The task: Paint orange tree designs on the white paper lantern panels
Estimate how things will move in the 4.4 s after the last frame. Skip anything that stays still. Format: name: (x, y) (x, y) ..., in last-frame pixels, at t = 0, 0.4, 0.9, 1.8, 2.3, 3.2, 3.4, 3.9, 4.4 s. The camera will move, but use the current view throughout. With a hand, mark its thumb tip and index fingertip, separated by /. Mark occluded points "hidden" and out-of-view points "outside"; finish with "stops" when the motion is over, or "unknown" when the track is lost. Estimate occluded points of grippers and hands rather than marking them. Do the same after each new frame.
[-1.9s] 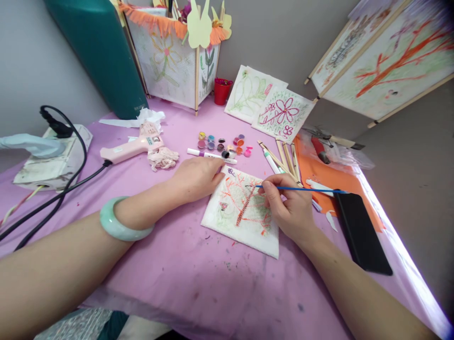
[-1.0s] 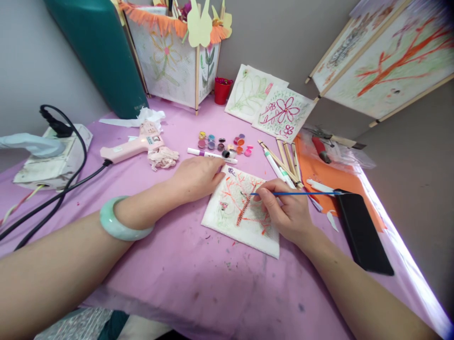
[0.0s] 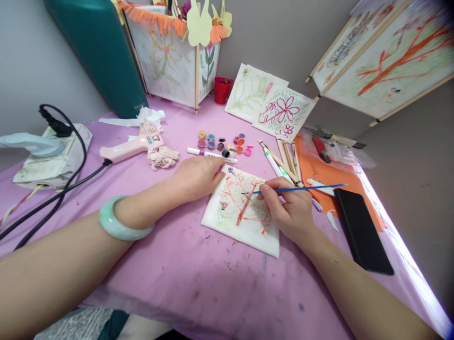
thin blue paintbrush: (291, 190) (294, 196) (297, 190) (295, 190) (302, 186) (293, 196) (295, 192) (297, 190) (296, 184)

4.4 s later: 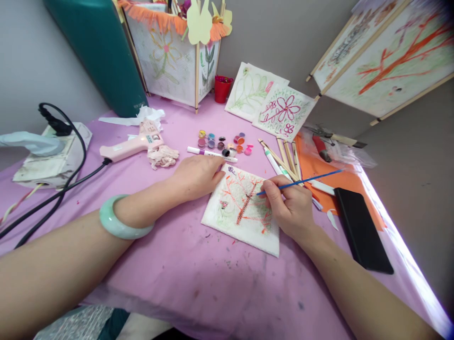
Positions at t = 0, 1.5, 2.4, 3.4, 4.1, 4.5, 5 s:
thin blue paintbrush: (297, 183) (289, 184) (296, 197) (297, 196) (295, 205) (294, 216) (312, 216)
white paper panel with orange tree: (243, 209) (241, 203) (246, 208) (248, 206) (247, 222) (244, 222) (248, 220)
left hand: (224, 171)/(224, 167) (230, 171)/(223, 168) (229, 177)/(224, 174) (227, 175)/(224, 174) (234, 195)/(229, 189) (225, 192)/(223, 186) (231, 183)/(229, 179)
right hand: (267, 185)/(264, 194) (273, 183)/(266, 192) (283, 197)/(272, 207) (286, 195)/(275, 195) (280, 206)/(270, 213) (272, 217)/(264, 221) (290, 215)/(277, 214)

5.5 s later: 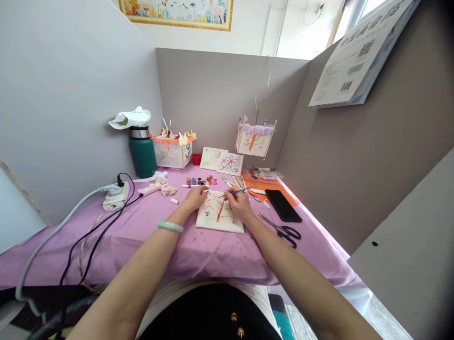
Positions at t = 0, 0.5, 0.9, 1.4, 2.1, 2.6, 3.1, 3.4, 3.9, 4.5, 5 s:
right hand: (226, 193)/(226, 197) (222, 198)/(220, 202) (224, 195)/(224, 201) (224, 196)/(223, 198) (221, 198)/(219, 201) (221, 199)/(216, 197) (221, 198)/(218, 198) (223, 196)/(218, 197) (224, 194)/(220, 199) (226, 193)/(223, 200) (227, 193)/(226, 201)

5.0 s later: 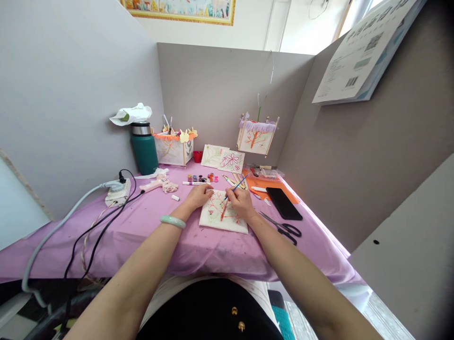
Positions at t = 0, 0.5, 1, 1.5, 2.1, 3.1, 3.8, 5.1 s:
right hand: (228, 190)/(227, 198) (228, 190)/(227, 199) (229, 188)/(229, 198) (232, 186)/(232, 195) (236, 184)/(235, 193) (227, 191)/(226, 195) (224, 194)/(222, 197) (224, 195)/(221, 198)

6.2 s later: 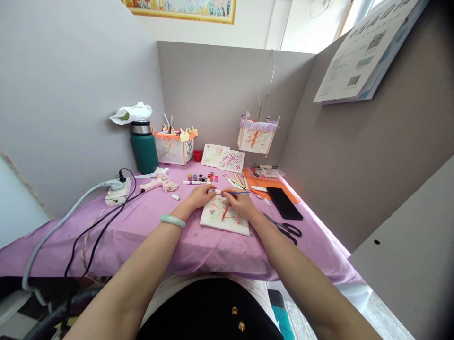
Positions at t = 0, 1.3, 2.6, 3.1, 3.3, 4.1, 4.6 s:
thin blue paintbrush: (235, 193) (234, 193) (236, 191) (236, 190) (241, 187) stops
right hand: (225, 193)/(221, 193) (225, 193)/(222, 195) (228, 192)/(224, 195) (229, 190)/(226, 195) (233, 187)/(230, 191) (233, 186)/(231, 193) (235, 186)/(233, 193)

